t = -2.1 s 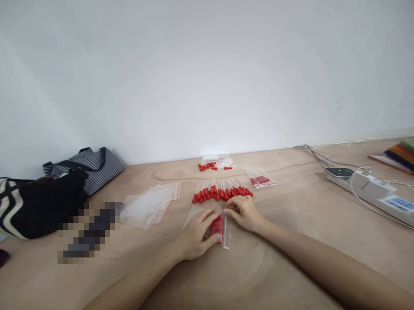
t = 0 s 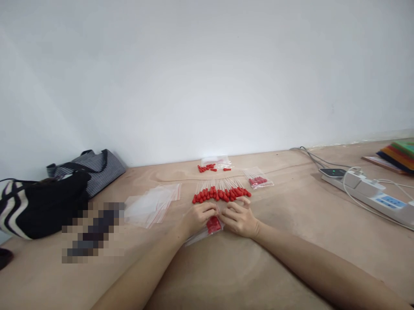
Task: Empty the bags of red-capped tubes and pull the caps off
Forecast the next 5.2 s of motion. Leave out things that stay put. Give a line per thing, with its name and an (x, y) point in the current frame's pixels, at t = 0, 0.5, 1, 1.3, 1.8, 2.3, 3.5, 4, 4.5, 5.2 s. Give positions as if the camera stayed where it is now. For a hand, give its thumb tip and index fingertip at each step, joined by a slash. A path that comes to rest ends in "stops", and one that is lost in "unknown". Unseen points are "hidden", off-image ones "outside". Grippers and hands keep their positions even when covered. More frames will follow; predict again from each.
bunch of red-capped tubes: hidden hidden hidden hidden hidden hidden (222, 216) (230, 210) (239, 188) (187, 191)
left hand: (215, 213)/(218, 218) (217, 216)/(216, 222) (219, 219)/(215, 227) (214, 230)/(219, 218) (214, 238)/(216, 211) (214, 239)/(215, 211) (213, 238)/(214, 212) (213, 237)/(214, 212) (212, 216)/(214, 207) (198, 188)/(192, 195)

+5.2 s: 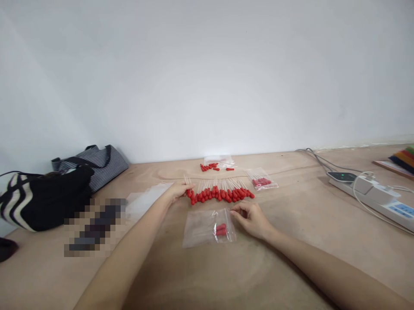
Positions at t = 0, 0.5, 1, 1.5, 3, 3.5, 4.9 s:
clear zip bag: (209, 227) (208, 227) (209, 228) (212, 225) (212, 225) (206, 232) (161, 198)
bunch of red-capped tubes: (217, 231) (217, 231) (217, 231) (216, 229) (252, 185) (248, 186) (245, 186)
left hand: (199, 186)/(193, 194) (199, 186)/(197, 186) (202, 207)/(204, 201) (214, 235)/(215, 214) (211, 236)/(212, 213) (200, 229)/(197, 217) (175, 204)/(175, 196)
right hand: (231, 212)/(231, 216) (231, 220)/(231, 225) (226, 234)/(226, 228) (224, 237)/(216, 225) (249, 184)/(248, 185) (246, 188)/(247, 188) (265, 181)/(268, 185)

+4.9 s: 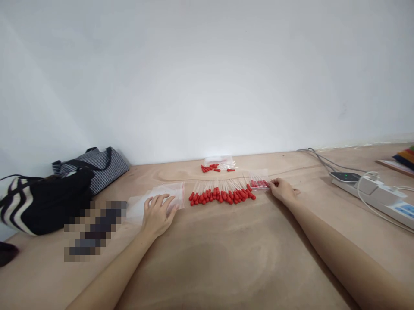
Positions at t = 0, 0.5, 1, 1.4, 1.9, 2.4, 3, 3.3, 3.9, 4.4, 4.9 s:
clear zip bag: (260, 180) (260, 179) (218, 238) (215, 225) (215, 224) (215, 226) (213, 232) (214, 232) (214, 232) (216, 227) (217, 227)
left hand: (176, 206)/(176, 198) (197, 216)/(201, 209) (215, 244)/(221, 221) (219, 235)/(219, 212) (219, 234)/(217, 211) (218, 228)/(220, 210) (226, 214)/(224, 220) (227, 215)/(224, 221) (227, 217)/(226, 220) (221, 231)/(223, 207) (220, 242)/(222, 214)
right hand: (267, 182)/(270, 185) (272, 178)/(273, 180) (224, 218)/(228, 221) (227, 219)/(234, 223) (224, 222)/(227, 217) (226, 219)/(229, 221) (228, 218)/(233, 230) (228, 219)/(232, 231) (230, 218)/(231, 228) (232, 219)/(232, 218) (227, 217)/(228, 226)

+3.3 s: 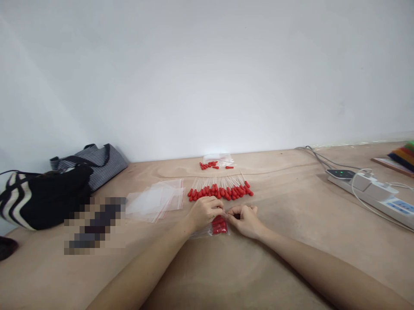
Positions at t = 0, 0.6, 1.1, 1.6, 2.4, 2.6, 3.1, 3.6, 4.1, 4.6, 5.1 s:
bunch of red-capped tubes: hidden hidden hidden hidden (218, 219) (219, 219) (261, 181) (252, 187) stops
left hand: (224, 211)/(221, 216) (224, 212)/(224, 216) (219, 225)/(220, 203) (217, 236)/(219, 210) (215, 234)/(214, 210) (214, 233)/(214, 211) unknown
right hand: (226, 215)/(229, 226) (227, 214)/(228, 223) (229, 214)/(229, 213) (224, 213)/(226, 221) (219, 226)/(216, 220) (222, 221)/(221, 222) (264, 182)/(260, 184) (256, 191)/(253, 188) (256, 191)/(255, 190) (223, 221)/(219, 221) (219, 234)/(221, 223)

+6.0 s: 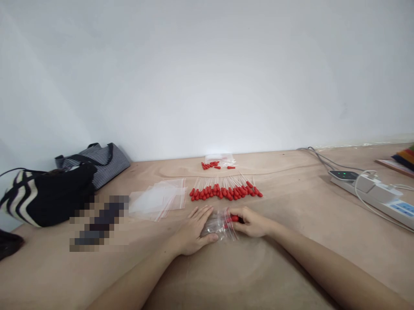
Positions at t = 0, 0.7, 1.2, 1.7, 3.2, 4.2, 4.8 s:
clear zip bag: (217, 226) (218, 224) (214, 226) (212, 224) (164, 193) stops
bunch of red-capped tubes: (230, 220) (247, 201) (253, 186) (253, 186) (252, 188) (258, 187) (258, 187)
left hand: (218, 237)/(215, 209) (216, 236)/(215, 209) (211, 237)/(210, 207) (199, 228)/(196, 214) (178, 193)/(178, 187) (213, 229)/(219, 217) (215, 189)/(216, 189)
right hand: (229, 226)/(225, 225) (248, 203)/(245, 202) (252, 186)/(249, 184) (250, 185)/(254, 183) (257, 183)/(256, 192) (235, 233)/(226, 217) (236, 220)/(231, 219)

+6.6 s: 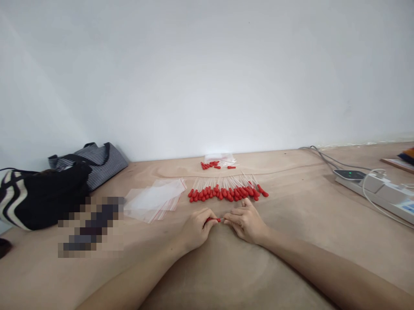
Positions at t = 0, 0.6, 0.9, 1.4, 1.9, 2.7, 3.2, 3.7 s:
red rubber cap: (215, 220) (186, 210) (186, 216) (187, 217) (187, 217) (187, 217) (187, 217) hidden
clear glass tube: (225, 220) (223, 206) (218, 208) (216, 216) stops
red rubber cap: hidden hidden hidden (193, 194) (196, 189) (223, 209) (217, 218) (208, 216)
clear glass tube: hidden hidden hidden (197, 183) (199, 180) (233, 208) (227, 217) (227, 214)
left hand: (215, 219)/(214, 226) (190, 209)/(193, 208) (195, 213)/(194, 213) (199, 197)/(196, 197) (196, 192)/(194, 196) (209, 218)/(209, 220) (219, 222)/(220, 219) (205, 216)/(206, 220)
right hand: (227, 219)/(226, 222) (233, 215)/(221, 213) (219, 224)/(217, 224) (233, 212)/(229, 213) (236, 212)/(232, 211) (232, 208)/(226, 205) (225, 217)/(220, 219) (234, 213)/(227, 216)

